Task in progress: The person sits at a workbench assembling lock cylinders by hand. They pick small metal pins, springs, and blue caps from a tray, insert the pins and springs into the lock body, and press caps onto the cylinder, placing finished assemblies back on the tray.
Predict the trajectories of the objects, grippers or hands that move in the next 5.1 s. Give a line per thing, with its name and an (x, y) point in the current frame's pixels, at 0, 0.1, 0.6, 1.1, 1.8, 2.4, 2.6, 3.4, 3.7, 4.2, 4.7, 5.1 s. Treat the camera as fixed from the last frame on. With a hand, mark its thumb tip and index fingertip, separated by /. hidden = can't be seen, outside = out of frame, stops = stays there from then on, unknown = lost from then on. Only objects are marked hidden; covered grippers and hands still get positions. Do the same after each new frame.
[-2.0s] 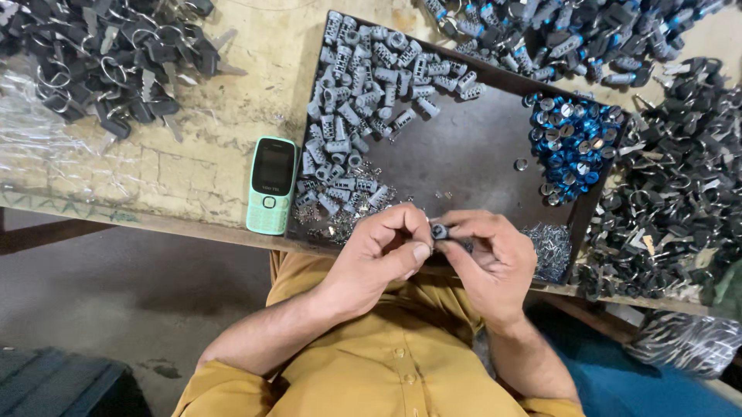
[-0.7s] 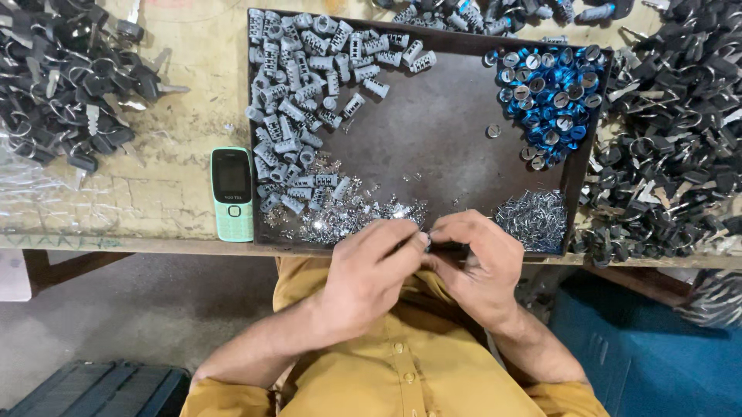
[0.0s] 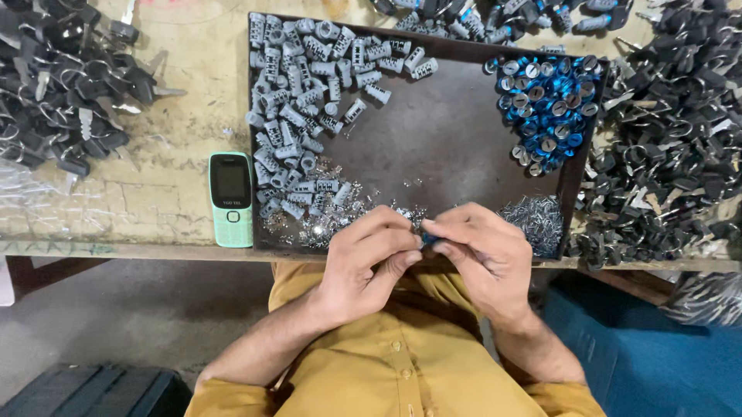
grey lock cylinder: (420, 237) (421, 242) (422, 267) (403, 232) (417, 243) hidden hidden (413, 262) (402, 250) (410, 208) (419, 166) (426, 132)
blue lock cap: (428, 237) (430, 240) (420, 238) (411, 235) (424, 244) (416, 242) (413, 242) (424, 263) (413, 254) (413, 278) (412, 273) (424, 213)
pair of black-headed keys on a ring: hidden hidden hidden hidden (448, 263) (446, 243) (433, 238) (452, 264) (456, 260) (428, 269) (423, 277) (450, 130)
left hand: (416, 254)/(413, 245) (419, 257)/(414, 248) (428, 267)/(435, 233) (407, 239)/(407, 225) (420, 245)/(426, 230) (412, 249)/(422, 231) (414, 253)/(414, 227) (409, 257)/(426, 260) (409, 256)/(413, 244) (404, 277)/(413, 264) (391, 271)/(410, 260) (382, 225)/(369, 206)
right hand: (437, 245)/(431, 225) (436, 248)/(431, 226) (415, 272)/(426, 246) (591, 207)/(595, 177) (455, 261)/(454, 246) (436, 251)/(428, 210) (436, 234)/(424, 199) (404, 278)/(433, 242) (433, 274)/(444, 235) (431, 264)/(427, 235) (412, 290)/(401, 229) (453, 147)/(446, 123)

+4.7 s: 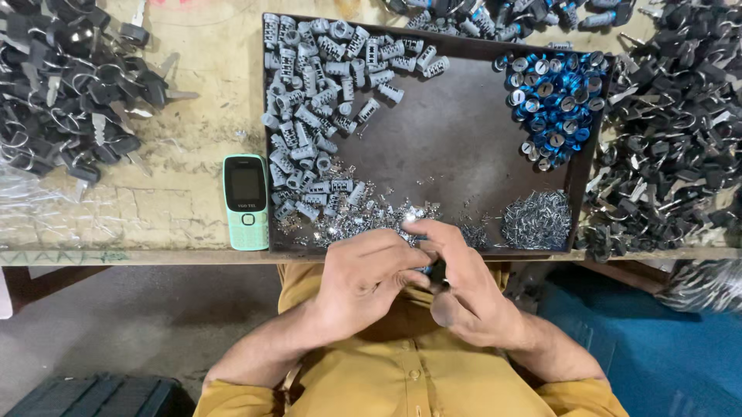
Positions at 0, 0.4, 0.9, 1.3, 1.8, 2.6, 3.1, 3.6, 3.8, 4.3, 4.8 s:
grey lock cylinder: (432, 164) (438, 130) (439, 124) stops
blue lock cap: (427, 270) (437, 211) (452, 128) stops
pair of black-headed keys on a ring: (438, 273) (461, 127) (473, 130) stops
left hand: (404, 269)/(423, 258) (395, 224)/(382, 206) (413, 241)/(404, 223) (426, 275)/(426, 273) (408, 246)/(405, 245) (444, 259)/(440, 259) (448, 251)/(446, 251) (453, 253)/(444, 248) (448, 260)/(443, 251) (445, 250)/(438, 248) (445, 249)/(442, 248)
right hand: (425, 288)/(414, 227) (462, 144)/(456, 120) (440, 226)/(446, 217) (431, 275)/(442, 273) (480, 204)/(488, 194) (467, 261)/(469, 251) (473, 259)/(467, 251) (469, 256)/(467, 248) (464, 256)/(467, 251) (460, 249)/(458, 241) (466, 248)/(461, 245)

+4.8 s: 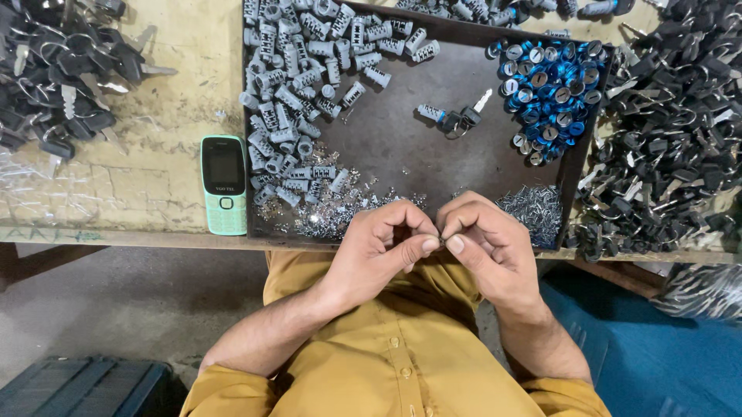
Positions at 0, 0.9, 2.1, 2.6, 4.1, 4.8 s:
left hand: (431, 242)/(429, 241) (433, 231)/(430, 235) (437, 242)/(428, 236) (415, 236)/(413, 236) (443, 247)/(442, 248) (428, 237)/(422, 238)
right hand: (452, 242)/(447, 238) (448, 229)/(454, 227) (450, 234)/(450, 230) (531, 227)/(535, 220) (451, 249)/(466, 247) (469, 197)/(481, 178)

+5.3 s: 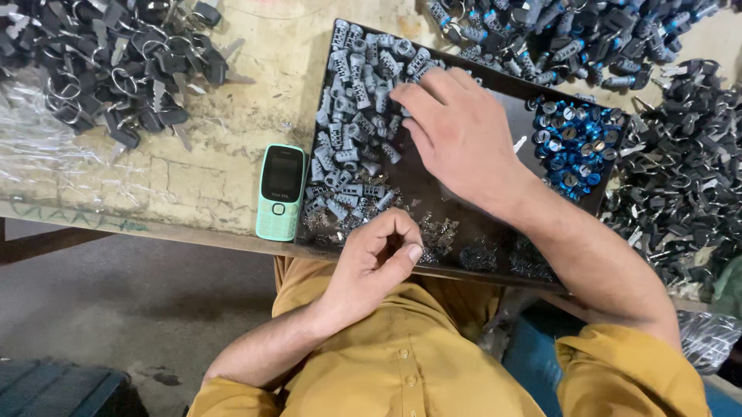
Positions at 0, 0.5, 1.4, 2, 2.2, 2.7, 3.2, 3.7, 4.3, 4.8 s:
grey lock cylinder: hidden (452, 245) (454, 272) (450, 260) (446, 257) hidden hidden hidden (451, 266) (452, 286)
left hand: (416, 251)/(408, 252) (435, 257)/(430, 257) (442, 277)/(432, 273) (439, 286)/(453, 267) (436, 275)/(449, 263) (420, 257)/(426, 242) (419, 251)/(424, 241) (419, 247)/(423, 236) (448, 278)/(448, 269) (456, 286)/(463, 259)
right hand: (409, 128)/(398, 98) (456, 248)/(463, 224) (457, 264)/(468, 260) (441, 255)/(465, 262) (434, 271)/(458, 260) (556, 142)/(561, 136) (557, 165)/(556, 160) (566, 179)/(567, 170) (457, 276)/(465, 257) (428, 293)/(456, 269)

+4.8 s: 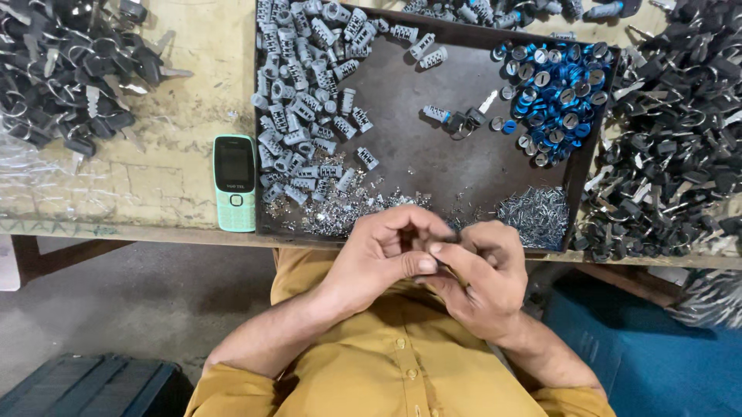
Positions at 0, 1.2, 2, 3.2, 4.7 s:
pair of black-headed keys on a ring: (468, 120) (425, 255) (436, 233) (438, 251) hidden
grey lock cylinder: (434, 262) (402, 241) (406, 234) (407, 248) hidden
left hand: (435, 261)/(442, 233) (400, 244)/(412, 228) (413, 241)/(411, 221) (413, 254)/(412, 237) (389, 229)/(384, 217)
right hand: (414, 271)/(436, 244) (437, 255)/(429, 246) (434, 234)/(419, 197) (432, 254)/(426, 223) (426, 215)/(428, 208)

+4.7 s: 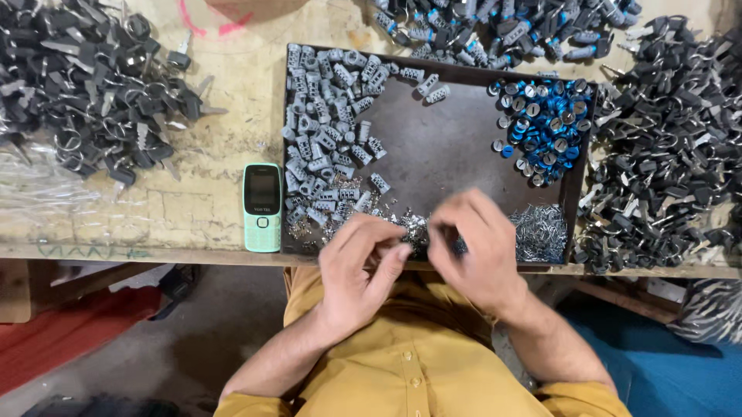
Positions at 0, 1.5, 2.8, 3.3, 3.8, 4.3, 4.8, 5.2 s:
left hand: (402, 247)/(396, 236) (442, 259)/(439, 260) (447, 261)/(445, 257) (437, 256)/(434, 255) (434, 265)/(431, 263) (443, 255)/(442, 259) (443, 254)/(445, 257) (453, 257)/(449, 260)
right hand: (434, 233)/(437, 226) (456, 262)/(461, 254) (457, 264)/(464, 257) (531, 248)/(535, 227) (551, 233)/(553, 230) (450, 266)/(466, 262) (449, 263)/(466, 259) (457, 264)/(472, 259)

